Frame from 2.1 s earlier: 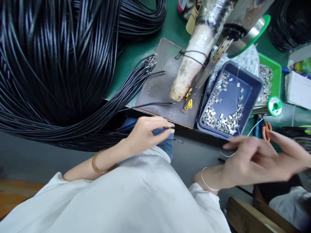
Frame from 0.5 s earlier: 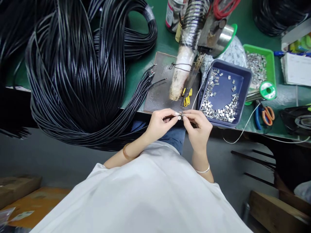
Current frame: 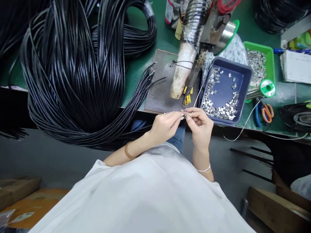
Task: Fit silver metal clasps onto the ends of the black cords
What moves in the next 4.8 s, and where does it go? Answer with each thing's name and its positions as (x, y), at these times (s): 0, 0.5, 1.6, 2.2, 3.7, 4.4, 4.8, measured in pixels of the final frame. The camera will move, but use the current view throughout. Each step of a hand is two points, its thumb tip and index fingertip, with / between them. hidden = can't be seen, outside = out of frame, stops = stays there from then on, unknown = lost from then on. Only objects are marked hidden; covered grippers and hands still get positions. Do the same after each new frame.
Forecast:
black cord: (182, 116) (169, 116) (169, 111) (170, 108) (169, 115) (169, 111) (169, 111)
silver metal clasp: (185, 115) (182, 111) (183, 109) (182, 106) (184, 114) (183, 105) (183, 107)
left hand: (181, 119)/(183, 119) (183, 116)/(179, 117) (183, 110)/(180, 112) (182, 108)/(181, 109) (181, 115)/(182, 117) (180, 109)/(181, 109) (181, 111)/(182, 110)
right hand: (186, 116)/(185, 117) (184, 115)/(183, 115) (190, 115)/(190, 114) (184, 112)/(185, 113) (187, 110)/(189, 112) (185, 111)/(185, 111) (188, 113)/(188, 112)

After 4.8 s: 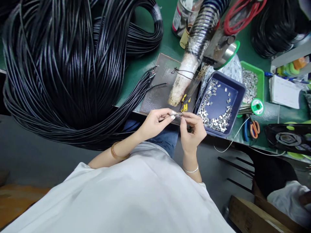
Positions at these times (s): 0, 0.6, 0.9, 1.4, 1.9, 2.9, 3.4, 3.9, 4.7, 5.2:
black cord: (165, 117) (165, 122) (167, 125) (166, 117) (167, 114) hidden hidden hidden hidden hidden
black cord: hidden hidden hidden hidden hidden hidden hidden (131, 104) (167, 121) (166, 122)
bunch of black cord ends: (137, 94) (137, 94) (137, 94) (137, 94) (137, 94) hidden hidden (147, 102) stops
silver metal clasp: (179, 115) (179, 118) (180, 121) (179, 116) (179, 113) hidden hidden hidden hidden hidden
left hand: (177, 118)/(178, 118) (173, 122)/(181, 119) (176, 125)/(181, 123) (177, 118)/(177, 118) (179, 116)/(179, 116) unknown
right hand: (183, 121)/(184, 120) (178, 123)/(177, 124) (182, 123)/(183, 125) (180, 121)/(181, 121) (180, 119)/(180, 119) (216, 120)/(216, 120) (216, 105)/(214, 108) (217, 112)/(217, 116) (182, 123)/(180, 122) (181, 122)/(180, 122)

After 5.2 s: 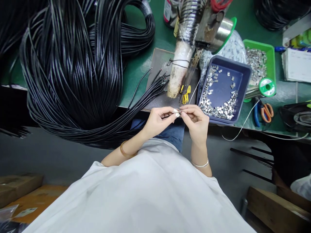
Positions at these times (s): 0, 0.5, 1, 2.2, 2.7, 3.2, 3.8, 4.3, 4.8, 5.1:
black cord: (168, 115) (170, 120) (167, 112) (166, 108) (168, 108) (167, 111) (167, 113) (165, 109) (167, 107) (167, 106)
silver metal clasp: (180, 111) (179, 116) (179, 112) (179, 108) (179, 107) (177, 111) (177, 109) (179, 108) (179, 106) (179, 104)
left hand: (181, 116)/(179, 117) (178, 120)/(177, 122) (182, 112)/(177, 113) (182, 108)/(178, 111) (179, 110)/(177, 111) (180, 111)/(175, 112) (180, 112)/(175, 116) (179, 110)/(175, 112) (180, 108)/(177, 109) (179, 106)/(177, 107)
right hand: (182, 113)/(181, 113) (181, 119)/(180, 120) (194, 114)/(191, 111) (182, 116)/(181, 115) (182, 115)/(181, 114) (190, 111)/(191, 112) (180, 114)/(178, 113) (184, 115)/(184, 114) (181, 114)/(182, 114) (182, 111)/(182, 111)

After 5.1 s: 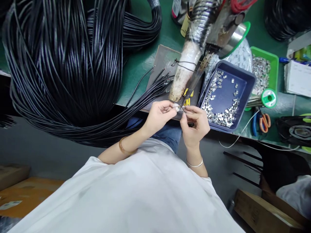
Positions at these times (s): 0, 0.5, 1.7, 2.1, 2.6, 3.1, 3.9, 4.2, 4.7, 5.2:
black cord: (168, 109) (167, 110) (167, 111) (166, 114) (167, 113) (166, 111) (166, 112) (166, 114) (165, 117) (166, 119)
silver metal clasp: (181, 109) (181, 109) (181, 111) (180, 114) (181, 109) (181, 107) (181, 107) (180, 109) (181, 113) (180, 115)
left hand: (180, 110)/(178, 111) (180, 111)/(178, 112) (181, 114)/(177, 114) (180, 117)/(176, 118) (178, 114)/(181, 112) (176, 110)/(182, 108) (175, 111)/(181, 110) (174, 113)/(180, 110) (175, 118)/(177, 118) (176, 120)/(179, 119)
right hand: (182, 116)/(184, 116) (183, 117)/(183, 118) (182, 117)/(182, 117) (180, 121)/(179, 121) (181, 116)/(181, 115) (181, 114)/(181, 113) (182, 114)/(181, 112) (181, 116)/(180, 115) (188, 120)/(189, 119) (194, 117)/(192, 119)

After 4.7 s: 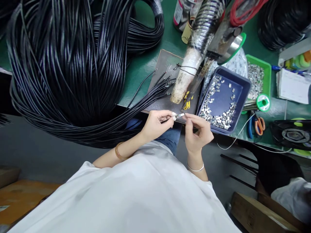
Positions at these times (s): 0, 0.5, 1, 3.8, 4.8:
black cord: (166, 118) (163, 122) (168, 115) (151, 148) (151, 148)
black cord: (140, 87) (140, 87) (140, 87) hidden (170, 118)
right hand: (188, 122)/(190, 120) (194, 119)/(192, 121) (183, 119)/(184, 119) (219, 109)/(218, 112) (195, 120)/(195, 120)

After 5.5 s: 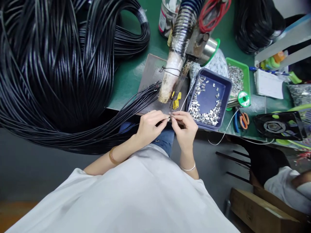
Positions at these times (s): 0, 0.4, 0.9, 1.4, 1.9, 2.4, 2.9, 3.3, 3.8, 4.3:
black cord: (162, 120) (161, 122) (164, 126) (158, 125) (161, 122) (158, 119) (159, 117) (157, 115) stops
silver metal clasp: (171, 116) (171, 118) (192, 112) (201, 109) (191, 112) (174, 117) (178, 112) (172, 114) stops
left hand: (168, 118)/(169, 121) (170, 122)/(169, 126) (175, 131)/(176, 134) (168, 125)/(167, 127) (175, 125)/(173, 126) (170, 122)/(168, 122) (171, 120)/(169, 119) (170, 116)/(168, 116) stops
right hand: (173, 119)/(171, 118) (173, 121)/(172, 123) (194, 118)/(192, 116) (200, 113)/(201, 113) (193, 116)/(193, 117) (177, 121)/(175, 119) (179, 120)/(178, 119) (177, 120)/(177, 119) (173, 119)/(171, 117) (174, 119)/(173, 118)

